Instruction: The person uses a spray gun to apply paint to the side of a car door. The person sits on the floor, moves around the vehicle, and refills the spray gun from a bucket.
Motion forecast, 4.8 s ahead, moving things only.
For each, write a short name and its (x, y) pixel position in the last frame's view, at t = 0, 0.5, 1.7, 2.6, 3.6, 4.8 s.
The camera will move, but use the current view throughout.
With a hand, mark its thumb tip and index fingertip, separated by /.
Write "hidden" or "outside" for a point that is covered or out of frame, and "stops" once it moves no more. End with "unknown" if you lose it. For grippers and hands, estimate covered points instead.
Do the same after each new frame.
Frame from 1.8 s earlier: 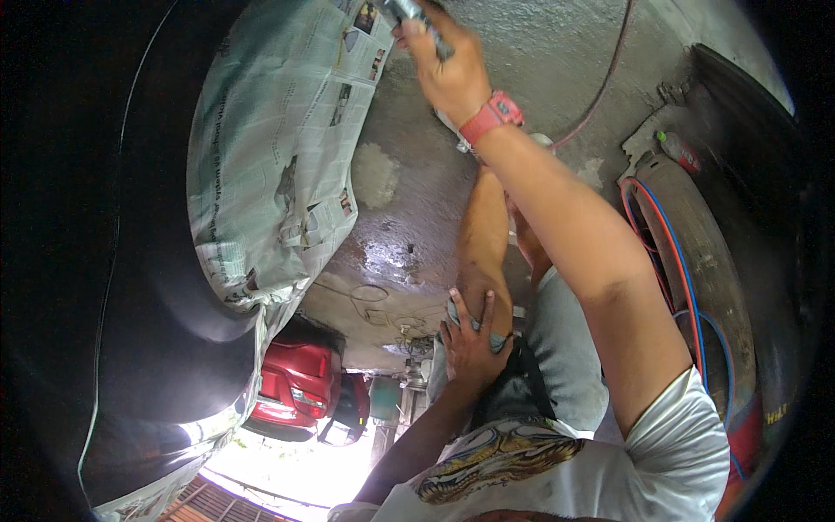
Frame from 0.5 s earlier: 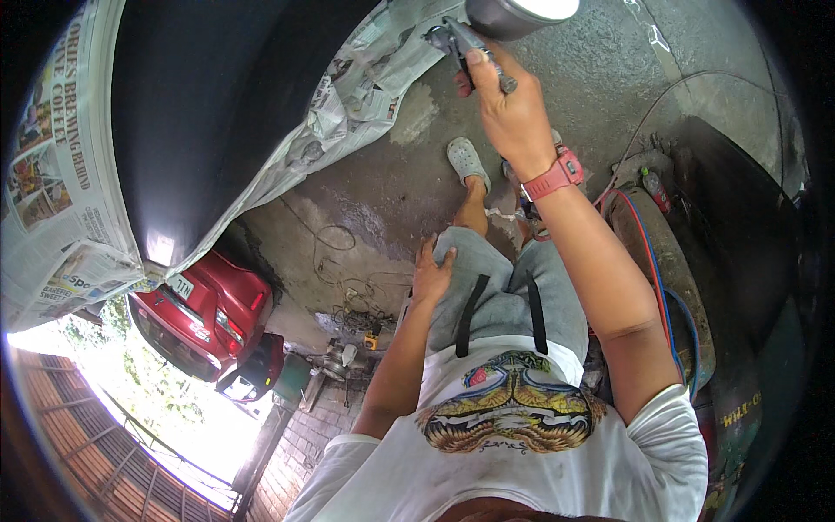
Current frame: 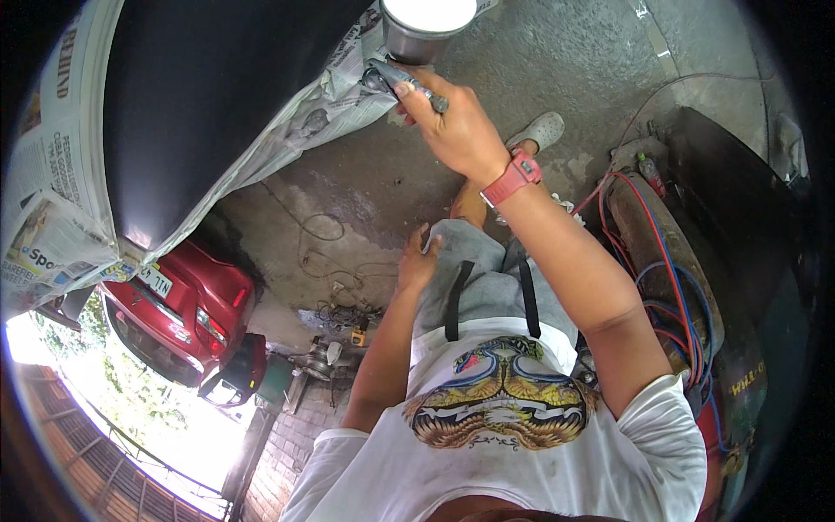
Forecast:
paint spray gun with white-lidded cup: (410, 59) (550, 17) (587, 7) (371, 102) (415, 64) outside
right hand: (399, 89)/(404, 79) (526, 5)/(509, 19) (570, 5)/(549, 13) (367, 142)/(383, 124) (402, 98)/(418, 79) (527, 13)/(511, 31)

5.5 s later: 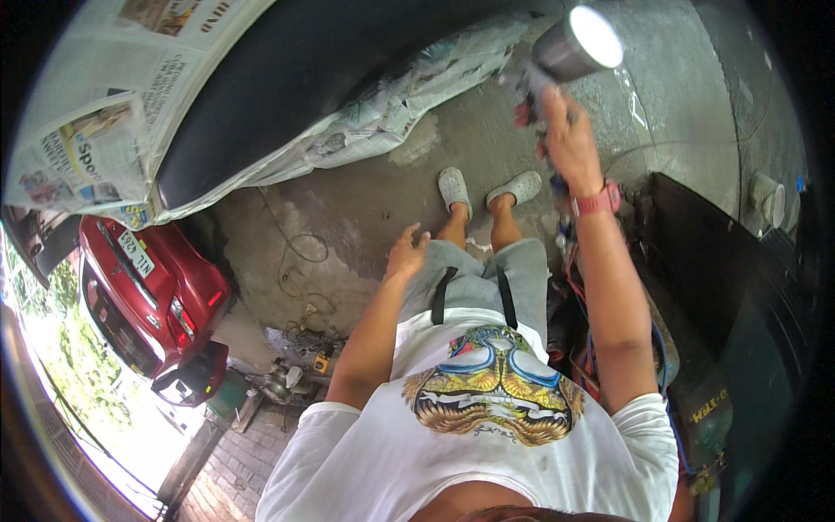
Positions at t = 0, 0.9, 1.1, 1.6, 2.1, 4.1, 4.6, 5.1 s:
paint spray gun with white-lidded cup: (553, 68) (663, 145) (657, 130) (707, 145) (732, 192) hidden hidden (786, 167)
left hand: (426, 232)/(413, 223) (458, 34)/outside (395, 77)/(387, 23) (415, 153)/(400, 157) (610, 69)/(585, 55) unknown
right hand: (545, 91)/(534, 96) (655, 189)/(629, 162) (658, 190)/(623, 161) (708, 166)/(693, 152) (732, 192)/(721, 181) unknown

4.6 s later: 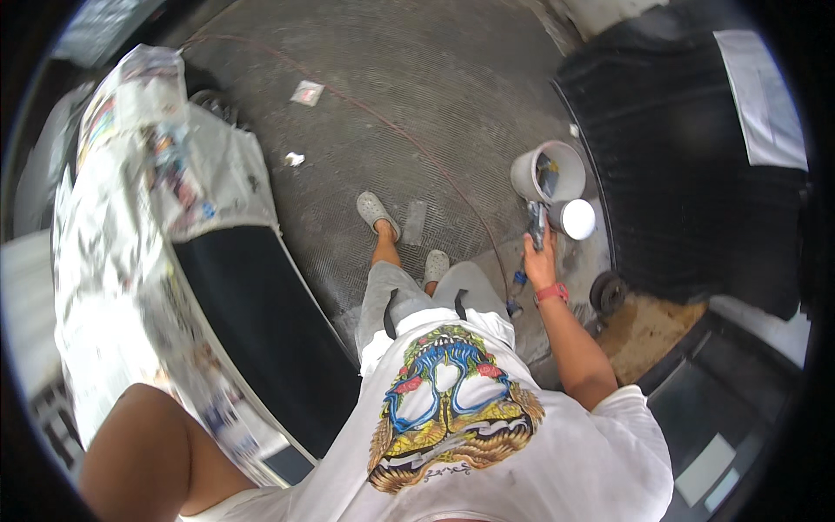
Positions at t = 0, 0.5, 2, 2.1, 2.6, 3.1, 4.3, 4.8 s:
paint spray gun with white-lidded cup: (553, 218) (517, 197) (520, 139) hidden hidden hidden hidden hidden
right hand: (527, 238)/(545, 216) (496, 203)/(508, 194) (531, 142)/(534, 135) (515, 124)/(519, 121) (447, 14)/(454, 18) outside (92, 60)/(93, 60) (97, 85)/(100, 83)

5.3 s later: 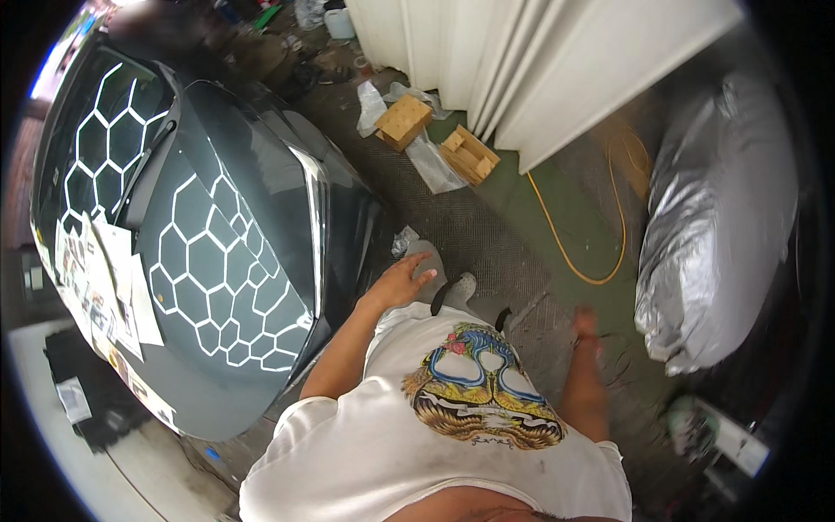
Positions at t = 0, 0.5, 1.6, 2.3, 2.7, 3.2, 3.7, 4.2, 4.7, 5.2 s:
left hand: (433, 274)/(427, 254) (404, 130)/(398, 126) (261, 14)/(260, 21) outside outside outside outside outside outside outside
right hand: (573, 305)/(580, 301) (522, 156)/(527, 153) (303, 25)/(307, 25) (321, 1)/(330, 1) outside/(327, 1) outside outside outside outside (254, 8)/(251, 15)

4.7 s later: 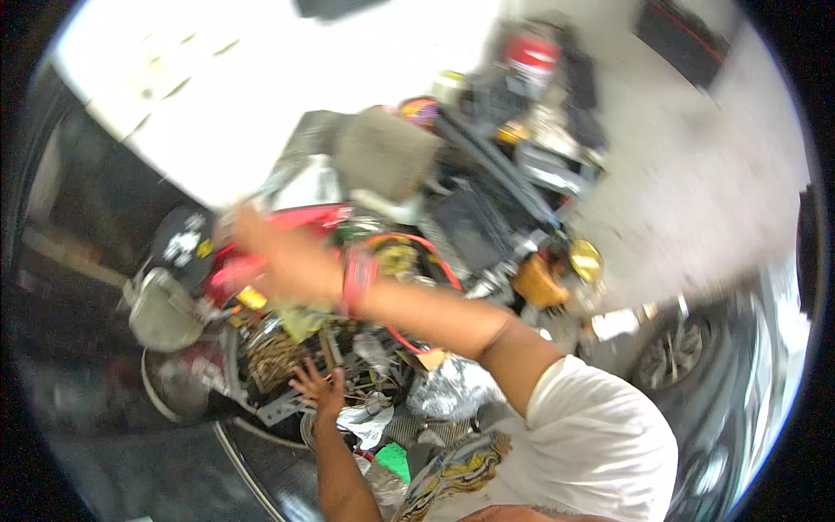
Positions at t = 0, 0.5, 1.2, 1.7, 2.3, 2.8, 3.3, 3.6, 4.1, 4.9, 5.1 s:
left hand: (340, 368)/(305, 361) (315, 338)/(288, 331) (467, 439)/(449, 430) (622, 372)/(611, 363) (681, 291)/(671, 288) (693, 269)/(685, 267) (698, 220)/(689, 220) (707, 219)/(698, 216) (740, 224)/(735, 223) (748, 280)/(744, 277) (757, 307)/(754, 305)
right hand: (238, 278)/(232, 217) (567, 455)/(573, 457) (591, 429)/(592, 432) (668, 371)/(667, 374) (707, 321)/(706, 320) (719, 282)/(716, 284) (746, 258)/(743, 262) (735, 280)/(732, 288) (721, 300)/(717, 304) (762, 336)/(759, 343) (752, 347)/(747, 352)

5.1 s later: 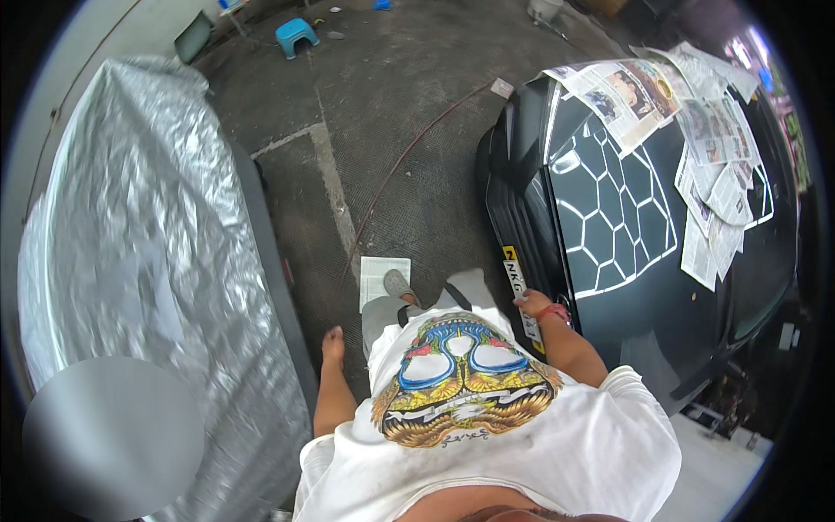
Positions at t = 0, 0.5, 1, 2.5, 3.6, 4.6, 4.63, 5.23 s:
paint spray gun with white-lidded cup: hidden hidden (538, 16) (538, 16) (538, 16) (532, 12) (533, 12) outside
left hand: (341, 328)/(339, 331) (326, 199)/(320, 208) (343, 128)/(334, 140) outside outside (540, 22)/(539, 27) (541, 21)/(540, 26) outside/(590, 3)
right hand: (514, 299)/(523, 293) (485, 240)/(494, 248) (481, 50)/(489, 55) (509, 13)/(514, 25) outside/(521, 2) outside outside outside/(587, 4)

